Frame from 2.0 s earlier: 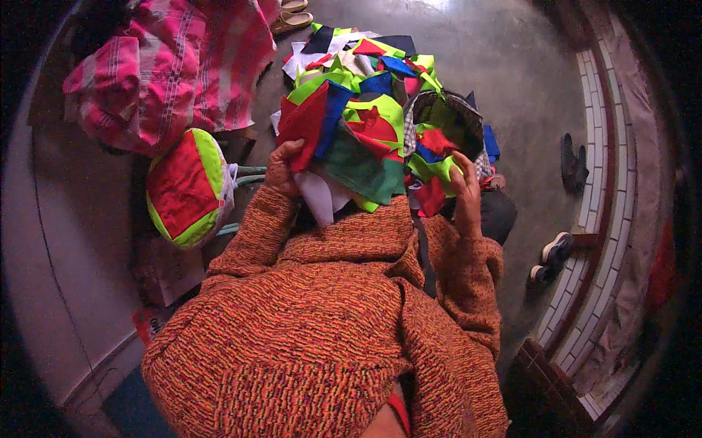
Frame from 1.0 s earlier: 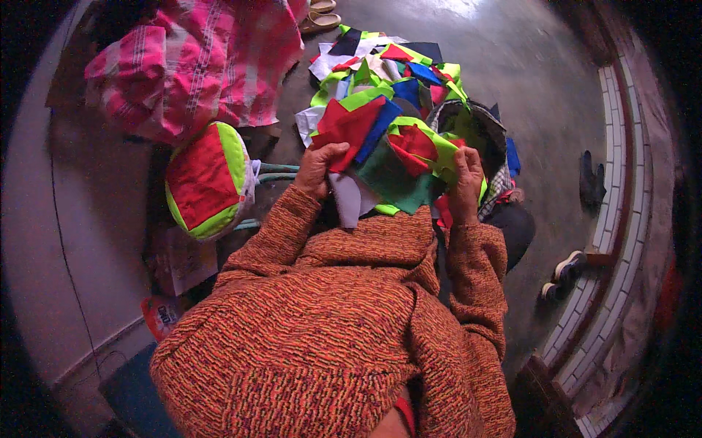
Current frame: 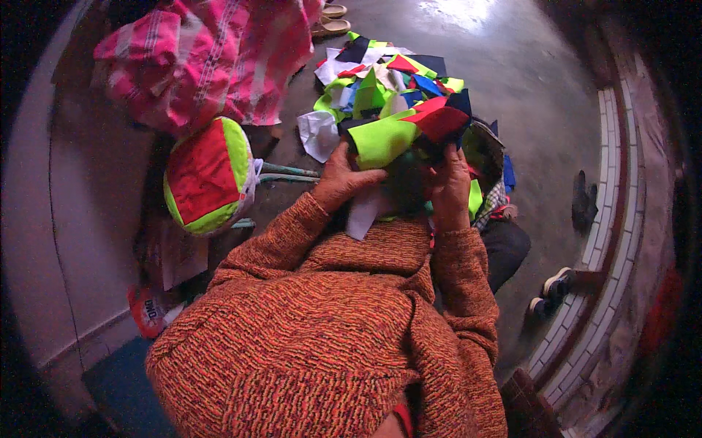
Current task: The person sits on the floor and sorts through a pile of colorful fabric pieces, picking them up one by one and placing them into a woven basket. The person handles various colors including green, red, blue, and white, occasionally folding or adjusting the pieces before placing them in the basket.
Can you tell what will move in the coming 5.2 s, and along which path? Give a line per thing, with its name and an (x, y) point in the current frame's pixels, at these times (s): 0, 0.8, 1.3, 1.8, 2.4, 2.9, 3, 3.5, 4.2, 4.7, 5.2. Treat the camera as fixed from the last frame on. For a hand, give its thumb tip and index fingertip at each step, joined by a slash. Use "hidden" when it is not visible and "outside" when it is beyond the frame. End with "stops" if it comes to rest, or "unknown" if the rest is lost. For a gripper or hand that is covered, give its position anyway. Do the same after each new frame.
blue and red fabric scraps: (444, 117) (506, 169) (504, 171) hidden hidden hidden hidden hidden hidden hidden hidden
long neon green fabric piece: (384, 140) (383, 131) (383, 130) (388, 135) (469, 156) hidden hidden hidden hidden hidden hidden
dark green, white and neon fabric pieces: (395, 192) (413, 188) (412, 184) (397, 185) (390, 174) (392, 168) (401, 169) (451, 176) (513, 202) (522, 217) (500, 206)
left hand: (385, 176)/(370, 134) (377, 167)/(366, 135) (378, 168)/(367, 134) (384, 171)/(372, 134) (386, 173)/(371, 130) (377, 162)/(369, 130) (377, 163)/(369, 128) (381, 165)/(373, 129) (372, 164)/(367, 132) (372, 162)/(367, 130) (366, 160)/(360, 131)
right hand: (455, 142)/(442, 133) (513, 178)/(514, 181) (510, 179)/(514, 178) (416, 159)/(417, 127) (488, 147)/(483, 142) (422, 168)/(427, 162) (435, 165)/(436, 159) (492, 171)/(485, 160) (552, 205)/(548, 197) (555, 226)/(551, 224) (519, 206)/(522, 204)

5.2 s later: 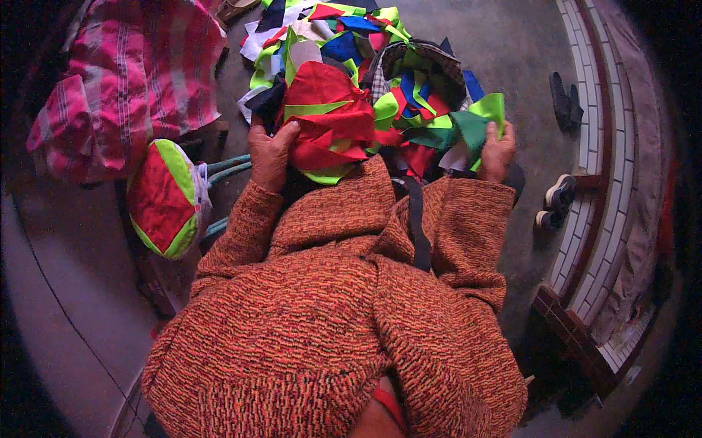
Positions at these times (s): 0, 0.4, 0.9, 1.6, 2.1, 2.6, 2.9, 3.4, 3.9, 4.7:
dark green, white and neon fabric pieces: (466, 129) (414, 144) (420, 143) (420, 143) hidden hidden hidden hidden hidden hidden
red and neon green fabric scraps: (329, 129) (323, 122) (331, 114) (327, 124) (326, 111) (327, 119) (347, 113) (450, 101) (448, 127) (412, 159)
red fabric piece: hidden hidden hidden hidden hidden (287, 111) (295, 110) (325, 120) (328, 119) (302, 117)
dark navy fabric piece: (267, 102) (261, 104) (263, 104) (273, 98) (275, 99) (275, 98) (276, 96) (280, 95) (275, 98) (274, 99)
left hand: (297, 125)/(283, 97) (289, 121)/(278, 102) (294, 126)/(281, 104) (304, 123)/(288, 95) (308, 121)/(290, 92) (315, 122)/(287, 93) (321, 124)/(290, 92) (320, 123)/(293, 92) (318, 122)/(290, 93) (311, 119)/(289, 94)
right hand: (492, 123)/(496, 120) (418, 142)/(424, 127) (405, 138)/(399, 121) (384, 112)/(393, 81) (377, 108)/(376, 100) (340, 132)/(354, 94) (359, 124)/(359, 107) (475, 100)/(456, 91) (480, 119)/(479, 106) (334, 154)/(327, 106)

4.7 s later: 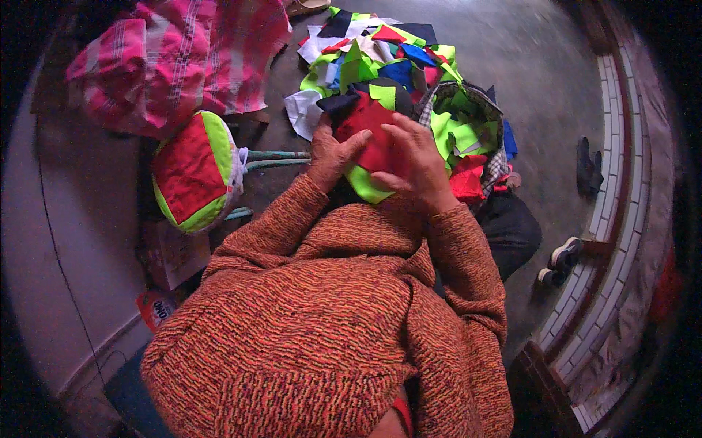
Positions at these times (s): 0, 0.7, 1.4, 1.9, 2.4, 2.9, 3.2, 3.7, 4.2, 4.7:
red fabric piece: (370, 131) (428, 143) (489, 146) (465, 152) stops
wide neon green fabric piece: (369, 184) (374, 148) (373, 145) (373, 145) (371, 147) (465, 136) (450, 155) (411, 168) (434, 177) (470, 180)
dark navy fabric piece: (338, 106) (343, 105) (341, 105) (339, 105) (342, 103) (340, 109) (359, 111) (396, 130) (440, 141) (469, 147)
left hand: (369, 135)/(352, 106) (363, 129)/(352, 106) (362, 130)/(350, 105) (359, 130)/(348, 106) (360, 128)/(351, 107) (344, 119)/(348, 106) (359, 132)/(359, 114) (389, 161)/(399, 149) (393, 164)/(404, 158) (392, 161)/(399, 158)
right hand: (383, 173)/(391, 128) (451, 140)/(440, 123) (507, 149)/(502, 141) (488, 174)/(489, 168) (388, 155)/(402, 137) (486, 145)/(491, 138) (474, 142)/(498, 119) (404, 155)/(414, 135) (473, 147)/(460, 132) (518, 157)/(507, 143)

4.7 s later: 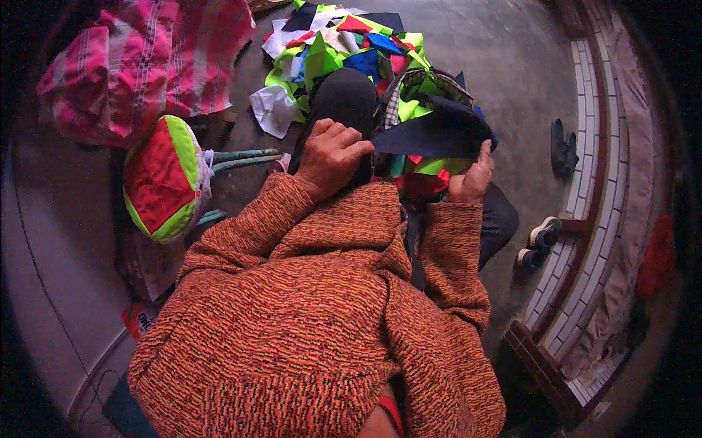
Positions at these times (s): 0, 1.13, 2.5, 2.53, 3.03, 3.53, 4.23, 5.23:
wide neon green fabric piece: (441, 166) (435, 193) hidden hidden hidden hidden hidden hidden
dark navy fabric piece: (439, 134) (423, 161) stops
bunch of neon green fabric scraps: (321, 60) (321, 60) (321, 60) (321, 60) (341, 87) (341, 59) (338, 34) (325, 11)
left hand: (359, 153)/(367, 149) (361, 151)/(366, 146) (333, 72)/(307, 52) (336, 71)/(309, 50) (344, 79)/(337, 57) (333, 67)/(332, 61) (324, 27)/(322, 9) (302, 6)/outside
right hand: (489, 141)/(478, 127) (451, 177)/(457, 171) (481, 236)/(496, 227) (481, 236)/(497, 227) (480, 235)/(495, 227) (475, 227)/(491, 212) (468, 218)/(481, 204) (465, 214)/(478, 199)

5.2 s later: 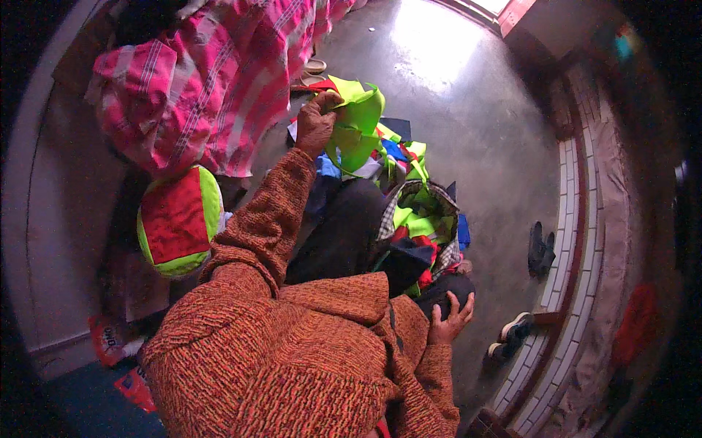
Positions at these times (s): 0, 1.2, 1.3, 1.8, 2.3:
bunch of neon green fabric scraps: (354, 123) (385, 195) (396, 226) (391, 260) (401, 261)
left hand: (338, 113)/(342, 104) (376, 192)/(381, 179) (385, 228)/(392, 221) (399, 294)/(406, 291) (392, 255)/(397, 249)
right hand: (438, 308)/(450, 296) (432, 283)/(449, 268) (433, 266)/(436, 251) (400, 240)/(391, 222) (374, 274)/(383, 244)

